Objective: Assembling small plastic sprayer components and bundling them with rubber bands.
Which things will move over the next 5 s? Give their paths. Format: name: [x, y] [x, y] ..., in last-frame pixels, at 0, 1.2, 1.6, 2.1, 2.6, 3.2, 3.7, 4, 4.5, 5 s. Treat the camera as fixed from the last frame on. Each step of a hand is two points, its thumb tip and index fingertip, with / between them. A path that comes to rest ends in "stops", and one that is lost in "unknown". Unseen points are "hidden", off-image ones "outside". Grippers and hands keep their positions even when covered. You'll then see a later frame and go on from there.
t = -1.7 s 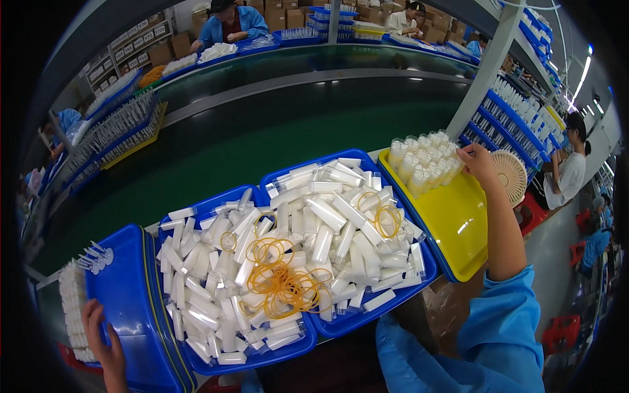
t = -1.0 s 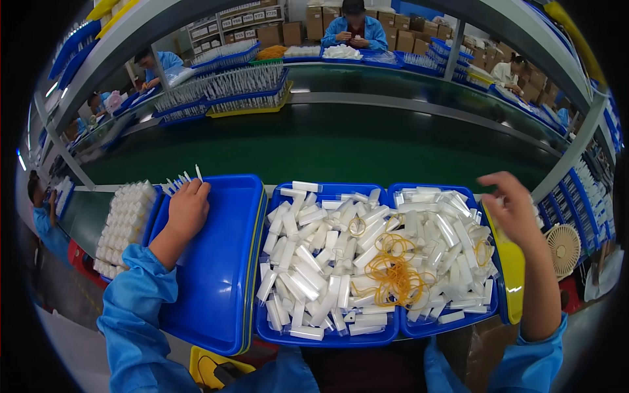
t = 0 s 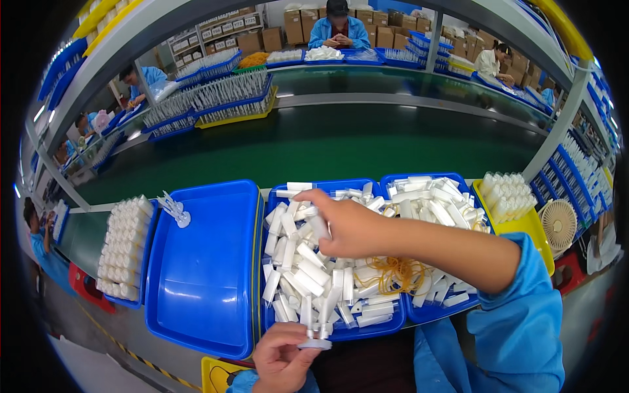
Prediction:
white pronged plastic base: [314, 342] [343, 363] [307, 347] [319, 340] [348, 338] [342, 354] [316, 343] [321, 337] [344, 341] [351, 342]
white tube in clear sleeve: [318, 226] [359, 344] [310, 319] [332, 316] [363, 315] [348, 317] [335, 319] [336, 310] [361, 313] [371, 319]
white tube in clear sleeve: hidden hidden hidden [326, 248] [362, 272] [350, 328] [320, 315] [333, 311] [357, 314] hidden
white tube in clear sleeve: hidden hidden hidden hidden hidden hidden hidden [314, 223] [350, 266] [361, 287]
left hand: [314, 348]/[299, 338] [346, 367]/[336, 356] [310, 349]/[294, 338] [325, 342]/[320, 337] [348, 340]/[348, 337] [343, 351]/[329, 342] [319, 348]/[305, 340] [328, 340]/[319, 334] [345, 340]/[344, 338] [353, 347]/[355, 345]
right hand: [324, 242]/[301, 203] [367, 343]/[339, 320] [296, 256]/[281, 252] [323, 248]/[316, 235] [362, 268]/[341, 242] [350, 329]/[320, 304] [314, 230]/[301, 231] [322, 232]/[307, 224] [346, 262]/[324, 234] [368, 282]/[340, 251]

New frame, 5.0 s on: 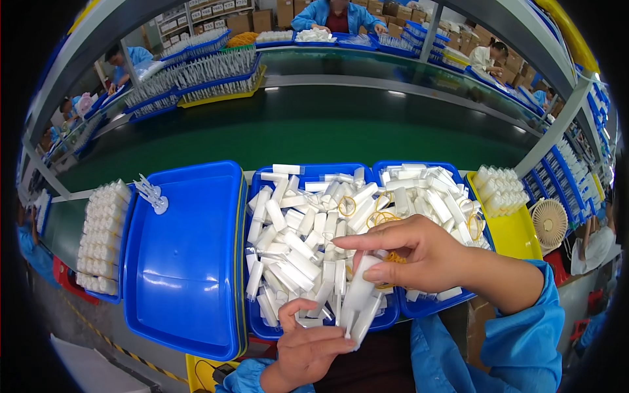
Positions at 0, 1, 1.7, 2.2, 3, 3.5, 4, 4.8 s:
white pronged plastic base: [350, 343] [314, 344] [349, 346] [353, 347] [356, 348] [367, 353] [376, 381] [359, 344]
white tube in clear sleeve: [362, 283] [311, 312] [354, 316] [362, 319] hidden hidden hidden hidden
white tube in clear sleeve: hidden hidden [340, 260] [352, 275] [367, 308] [372, 327] [389, 357] hidden
left hand: [348, 346]/[352, 344] [330, 350]/[313, 341] [347, 344]/[339, 343] [349, 344]/[346, 341] [357, 349]/[359, 350] [364, 355]/[367, 353] [358, 391]/[348, 299] [384, 353]/[391, 318]
right hand: [369, 278]/[338, 242] [306, 232]/[298, 225] [335, 244]/[313, 220] [348, 262]/[325, 232] [370, 291]/[352, 267] [369, 318]/[349, 295] [388, 356]/[367, 330] [374, 357]/[349, 326]

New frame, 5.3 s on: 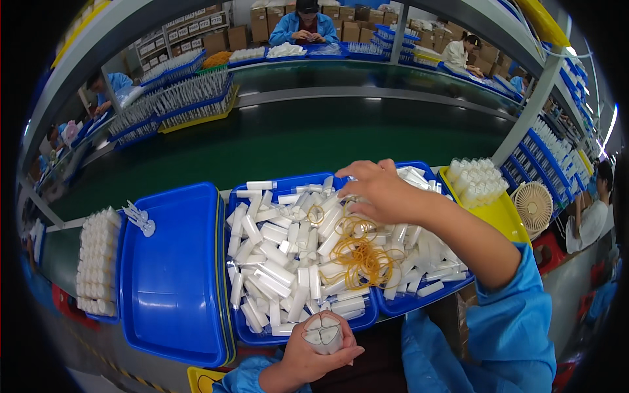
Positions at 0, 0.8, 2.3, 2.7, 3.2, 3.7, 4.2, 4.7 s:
white pronged plastic base: [323, 339] [305, 355] [486, 207] [473, 196] [476, 205] stops
white pronged plastic base: [147, 227] [147, 227] [147, 227] [147, 227] [146, 222] [143, 258] [262, 344] [270, 320]
yellow rubber band: hidden [354, 326] [484, 209] hidden hidden hidden hidden hidden
left hand: [358, 352]/[348, 335] [330, 390]/[343, 351] [331, 378]/[290, 346] [147, 299]/[144, 270] [147, 233]/[146, 217] [148, 270]/[139, 251] [269, 351]/[256, 334] [279, 329]/[263, 313]
right hand: [353, 215]/[345, 202] [369, 309]/[369, 311] [478, 238]/[483, 214] [472, 208]/[482, 186] [481, 202]/[487, 173] [321, 200]/[303, 194] [315, 215]/[299, 205] [299, 222]/[292, 205]

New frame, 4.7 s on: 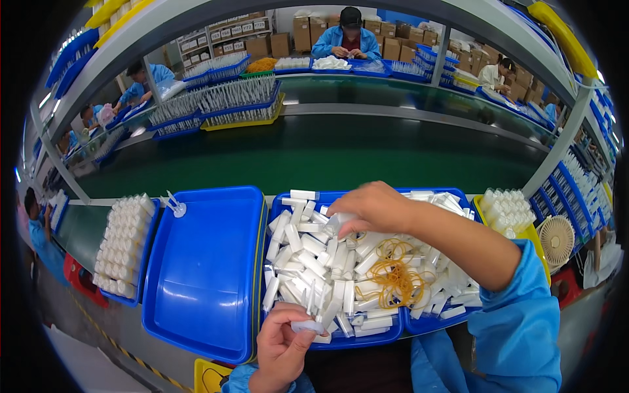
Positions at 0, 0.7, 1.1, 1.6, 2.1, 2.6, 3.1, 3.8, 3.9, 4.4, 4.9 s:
white pronged plastic base: [308, 326] [365, 350] [368, 358] [338, 366] [317, 343] [339, 347] [339, 357] [340, 370] [333, 370] [308, 348] [328, 352]
white tube in clear sleeve: [339, 223] [398, 291] [404, 313] [356, 348] [332, 315] [358, 325] [362, 337] [343, 328] [340, 327] [326, 320] [350, 325]
white tube in clear sleeve: hidden hidden hidden hidden [340, 232] [346, 272] [375, 297] [355, 358] [349, 359] [322, 322] [344, 327]
left hand: [311, 335]/[298, 319] [362, 354]/[364, 350] [366, 367]/[367, 366] [342, 366]/[332, 353] [316, 344]/[304, 332] [341, 349]/[340, 344] [343, 357]/[342, 353] [346, 374]/[340, 359] [341, 374]/[332, 358] [321, 355]/[308, 343] [337, 352]/[331, 353]
right hand: [340, 236]/[335, 219] [398, 284]/[380, 267] [400, 318]/[401, 306] [358, 346]/[348, 326] [351, 239]/[339, 234] [364, 294]/[352, 283] [381, 307]/[369, 299] [361, 367]/[351, 360] [353, 367]/[345, 357] [342, 227]/[330, 222] [330, 253]/[326, 232]

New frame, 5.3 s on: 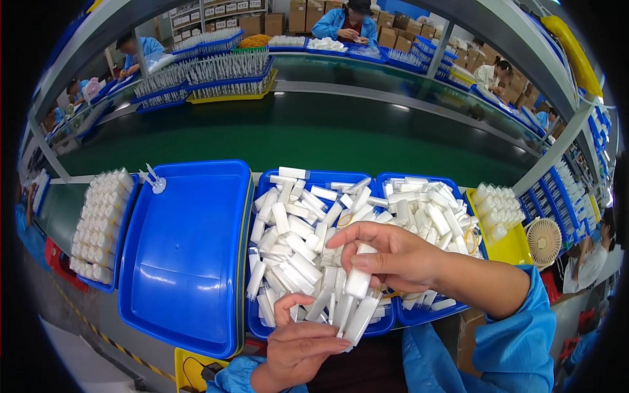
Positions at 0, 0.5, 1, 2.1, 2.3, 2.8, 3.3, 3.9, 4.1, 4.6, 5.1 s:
white pronged plastic base: [343, 345] [346, 360] [324, 359] [334, 349] [343, 350] [355, 355] [369, 371] [354, 355] [353, 360] [332, 348] [331, 341]
white tube in clear sleeve: [360, 272] [371, 308] [337, 335] [346, 314] [360, 317] [374, 326] hidden hidden hidden hidden hidden
white tube in clear sleeve: hidden hidden hidden [333, 264] [348, 275] [369, 302] [371, 347] hidden hidden hidden hidden
yellow rubber band: hidden hidden hidden hidden hidden hidden hidden hidden hidden [380, 224] [371, 320]
left hand: [343, 345]/[343, 348] [342, 362]/[346, 367] [328, 357]/[313, 349] [343, 351]/[332, 344] [348, 357]/[346, 346] [359, 359]/[361, 353] [373, 387]/[306, 308] [376, 389]/[378, 355] [381, 382]/[375, 361] [367, 360]/[356, 339] [360, 364]/[356, 343]
right hand: [352, 264]/[340, 252] [367, 309]/[364, 295] [332, 342]/[318, 330] [319, 260]/[305, 237] [336, 266]/[319, 255] [365, 293]/[363, 286] [373, 359]/[370, 346] [374, 372]/[344, 343] [384, 242]/[377, 219] [393, 221]/[397, 218] [384, 306]/[391, 299]

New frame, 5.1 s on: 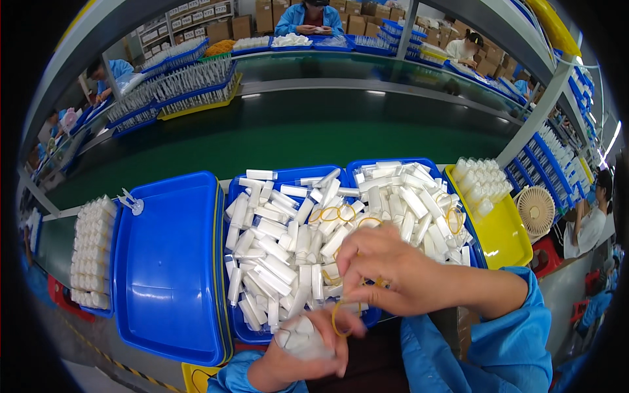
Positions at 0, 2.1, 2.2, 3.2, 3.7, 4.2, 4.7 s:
white pronged plastic base: [304, 341] [485, 202] [488, 205] stops
white pronged plastic base: [137, 205] [137, 205] [137, 205] [135, 281] [271, 340] [320, 338] [328, 344]
white tube in clear sleeve: hidden hidden hidden hidden [286, 206] [322, 262] [346, 288]
left hand: [338, 363]/[330, 341] [132, 271]/[132, 246] [134, 263]/[135, 239] [136, 289]/[122, 274] [272, 346]/[257, 336] [315, 340]/[310, 337] [326, 345]/[324, 341]
right hand: [355, 302]/[362, 294] [493, 196]/[494, 196] [495, 197]/[496, 198] [311, 206]/[298, 201] [307, 212]/[293, 206] [321, 250]/[301, 238] [347, 282]/[346, 269]

